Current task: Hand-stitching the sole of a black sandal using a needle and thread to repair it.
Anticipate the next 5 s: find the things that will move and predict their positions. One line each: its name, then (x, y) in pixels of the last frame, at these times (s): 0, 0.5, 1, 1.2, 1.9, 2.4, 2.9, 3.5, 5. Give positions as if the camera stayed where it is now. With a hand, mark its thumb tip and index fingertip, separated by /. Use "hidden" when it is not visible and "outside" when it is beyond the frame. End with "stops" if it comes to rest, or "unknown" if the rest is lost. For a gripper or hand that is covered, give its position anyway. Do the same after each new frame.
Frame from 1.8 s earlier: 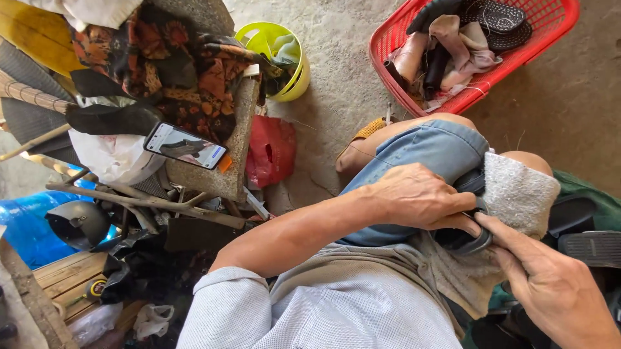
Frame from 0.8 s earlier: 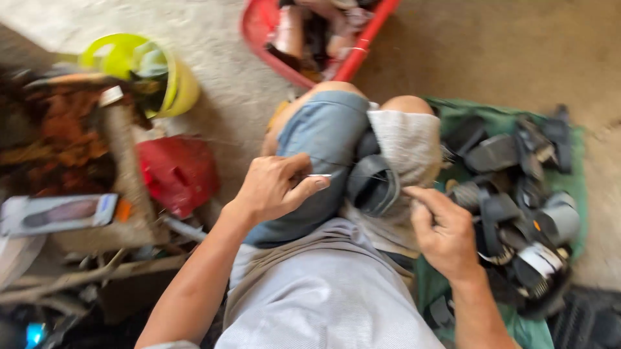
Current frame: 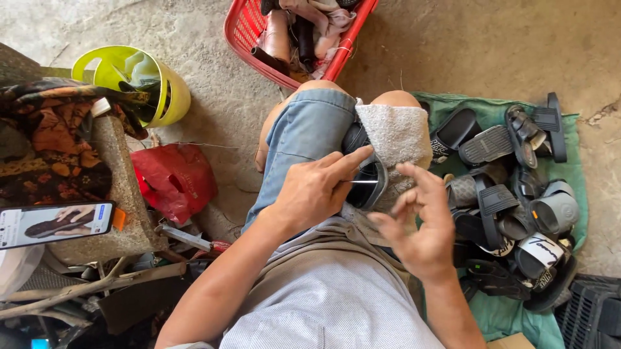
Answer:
black strap sandal: (367, 174) (386, 167) (378, 160) (388, 158) (385, 158) (375, 160) (375, 165) (374, 166) (370, 161)
stitching awl needle with wooden handle: (357, 181) (372, 162) (381, 207) (377, 176) (353, 182) (84, 107) (366, 193) (391, 223) (405, 177)
left hand: (344, 178)/(370, 150) (366, 158)/(374, 131) (386, 206)/(372, 206) (369, 169)/(360, 175) (363, 200)/(351, 205) (110, 90)/(127, 124) (366, 182)/(369, 150) (375, 208)/(408, 179) (375, 198)/(398, 176)
right hand: (378, 214)/(411, 172) (394, 190)/(405, 188) (399, 187)/(406, 184) (397, 186)/(405, 183) (402, 183)/(407, 186) (399, 183)/(404, 183) (403, 187)/(400, 188) (488, 175)/(479, 184) (420, 181)/(422, 198)

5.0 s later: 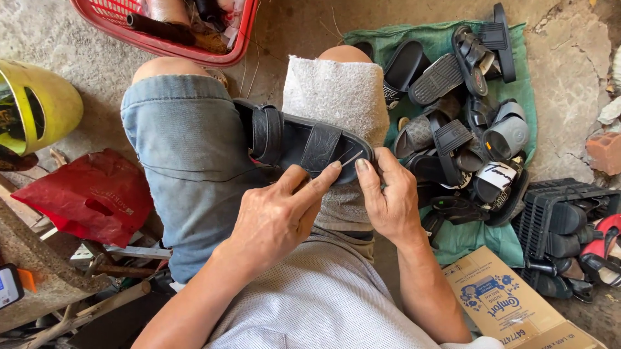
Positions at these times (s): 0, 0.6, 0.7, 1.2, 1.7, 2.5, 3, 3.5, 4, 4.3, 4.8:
black strap sandal: (306, 143) (307, 143) (306, 143) (311, 145) (309, 128) (278, 151) (214, 168) (204, 168) (257, 148) (255, 145) (271, 144)
stitching awl needle with wooden handle: (344, 163) (344, 161) (345, 161) hidden hidden hidden (188, 185) (187, 174) (265, 154) (264, 156) (262, 161)
black sewing thread: hidden hidden hidden hidden hidden hidden (211, 201) (200, 199) (287, 159) (291, 152) (307, 148)
left hand: (316, 193)/(335, 166) (314, 188)/(336, 161) (314, 193)/(338, 162) (313, 189)/(352, 154) (345, 165)/(348, 162) (260, 180)/(272, 164) (144, 188)/(169, 179) (153, 191)/(171, 171) (246, 164)/(223, 170) (250, 166)/(205, 177) (235, 184)/(261, 146)
right hand: (362, 163)/(368, 180) (361, 164)/(369, 181) (353, 172)/(366, 183) (355, 175)/(368, 180) (358, 168)/(377, 185) (276, 193)/(307, 194) (174, 230)/(194, 206) (163, 229)/(200, 196) (262, 190)/(283, 154) (273, 189)/(286, 148) (297, 177)/(303, 148)

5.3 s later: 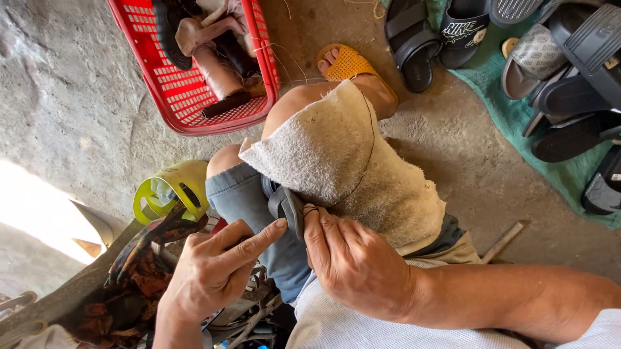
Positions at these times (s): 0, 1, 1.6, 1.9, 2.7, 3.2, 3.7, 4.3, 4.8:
black strap sandal: (287, 206) (281, 229) (277, 222) (274, 221) (279, 221) (280, 218) (270, 225) (268, 232) (280, 228)
stitching awl needle with wooden handle: (266, 238) (254, 245) (267, 245) (265, 247) (273, 246) (274, 241) (274, 235) (262, 247) (232, 263)
black sewing thread: (310, 209) (290, 224) (329, 189) (323, 191) (339, 187) (339, 188) hidden hidden (313, 226)
left hand: (252, 243)/(279, 224) (247, 249)/(252, 242) (266, 252)/(262, 242) (265, 251)/(249, 258) (261, 257)/(263, 240) (260, 258)/(280, 241) (246, 248)/(254, 236) (243, 252)/(254, 242) (282, 246)/(279, 244)
right hand: (307, 237)/(306, 211) (425, 139)/(422, 130) (277, 267)/(291, 223) (268, 267)/(288, 223) (283, 262)/(297, 222) (290, 261)/(303, 224) (264, 275)/(277, 233) (347, 259)/(342, 251) (317, 222)/(304, 217)

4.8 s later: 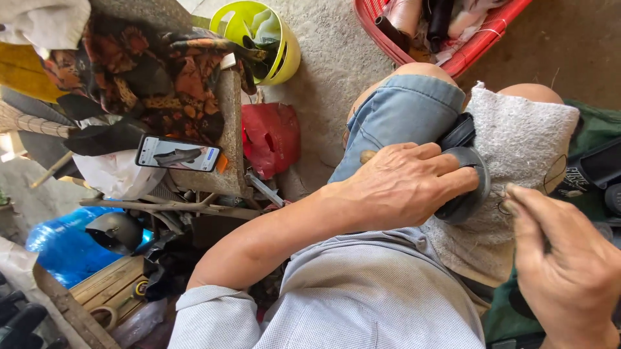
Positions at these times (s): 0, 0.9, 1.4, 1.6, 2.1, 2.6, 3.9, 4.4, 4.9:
black strap sandal: (464, 176) (449, 178) (440, 178) (442, 178) (441, 177) (476, 180) (481, 186) (467, 181) (492, 183)
stitching awl needle with wooden handle: (369, 157) (439, 189) (418, 181) (424, 183) (420, 180) (446, 191) (473, 195) (438, 189) (510, 215)
black sewing thread: (506, 204) (489, 229) hidden hidden hidden hidden (520, 208) (500, 197) (473, 184)
left hand: (453, 191)/(454, 187) (441, 203)/(416, 185) (426, 196)/(389, 181) (430, 199)/(400, 181) (430, 198)/(393, 173) (429, 191)/(437, 184) (481, 219)/(475, 180) (440, 191)/(442, 190) (460, 226)/(494, 210)
right hand: (517, 204)/(512, 190) (492, 228)/(458, 185) (445, 229)/(441, 180) (432, 225)/(439, 177) (421, 221)/(443, 175) (463, 227)/(473, 186) outside (527, 253)/(556, 258) (548, 225)/(543, 240)

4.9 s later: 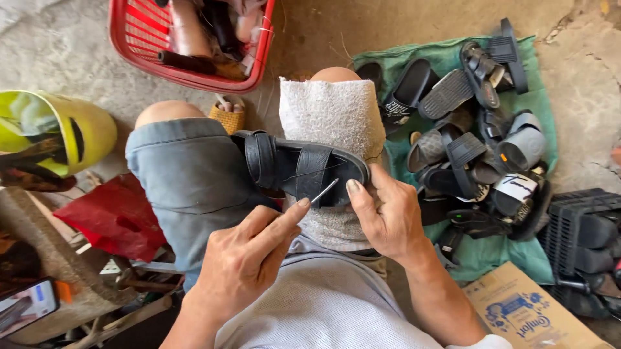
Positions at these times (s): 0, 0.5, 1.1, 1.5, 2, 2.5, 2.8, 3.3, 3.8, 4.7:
black strap sandal: (304, 170) (302, 167) (293, 169) (287, 177) (282, 185) (282, 185) (282, 185) (284, 182) (279, 187) (283, 192)
stitching awl needle with wooden handle: (318, 197) (333, 178) (300, 186) (281, 189) (274, 192) (281, 196) (284, 195) (273, 202) (261, 210) (195, 222)
black sewing thread: (296, 176) (296, 176) hidden hidden hidden hidden (320, 190) (325, 200) (318, 220) (237, 197)
left hand: (290, 228)/(302, 202) (305, 207)/(320, 181) (277, 215)/(302, 184) (248, 198)/(265, 185) (239, 200)/(259, 188) (273, 203)/(272, 194) (269, 209)/(269, 205) (271, 203)/(271, 202) (268, 226)/(248, 210) (210, 228)/(187, 231)
right hand: (353, 185)/(361, 195) (353, 180)/(354, 192) (311, 201)/(326, 188) (276, 224)/(304, 186) (300, 194)/(311, 173) (342, 216)/(337, 209) (331, 201)/(325, 183) (332, 212)/(323, 176) (323, 207)/(282, 192) (326, 232)/(322, 187)

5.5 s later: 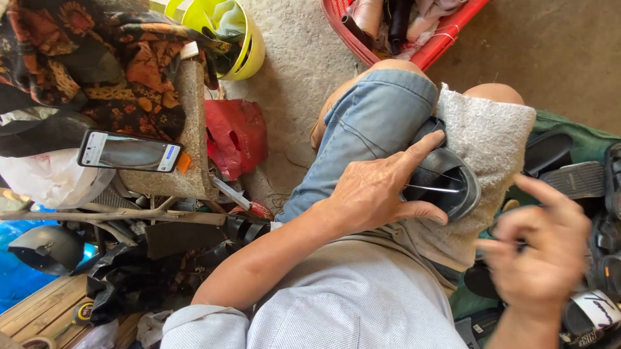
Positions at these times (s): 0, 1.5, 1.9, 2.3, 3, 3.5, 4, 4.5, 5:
black strap sandal: (443, 177) (453, 166) (448, 162) (452, 165) (448, 164) (448, 170) (441, 169) stops
stitching awl needle with wooden handle: (424, 188) (467, 168) (477, 182) (442, 165) (476, 188) (250, 122) (426, 185) (437, 202) (470, 218)
black sewing thread: (446, 177) (502, 161) (479, 173) (468, 164) (511, 162) (493, 182) (477, 199) (498, 204) hidden
left hand: (443, 220)/(436, 133) (478, 167)/(478, 165) (468, 182)/(485, 165) (439, 167)/(464, 163) (448, 175)/(467, 182) (222, 90)/(214, 44) (425, 182)/(429, 179) (433, 190)/(449, 187) (448, 214)/(452, 206)
right hand: (495, 238)/(524, 196) (449, 204)/(488, 152) (450, 206)/(488, 156) (449, 205)/(488, 155) (450, 209)/(490, 156) (433, 210)/(475, 159) (508, 210)/(521, 242) (609, 262)/(570, 270) (449, 220)/(490, 234)

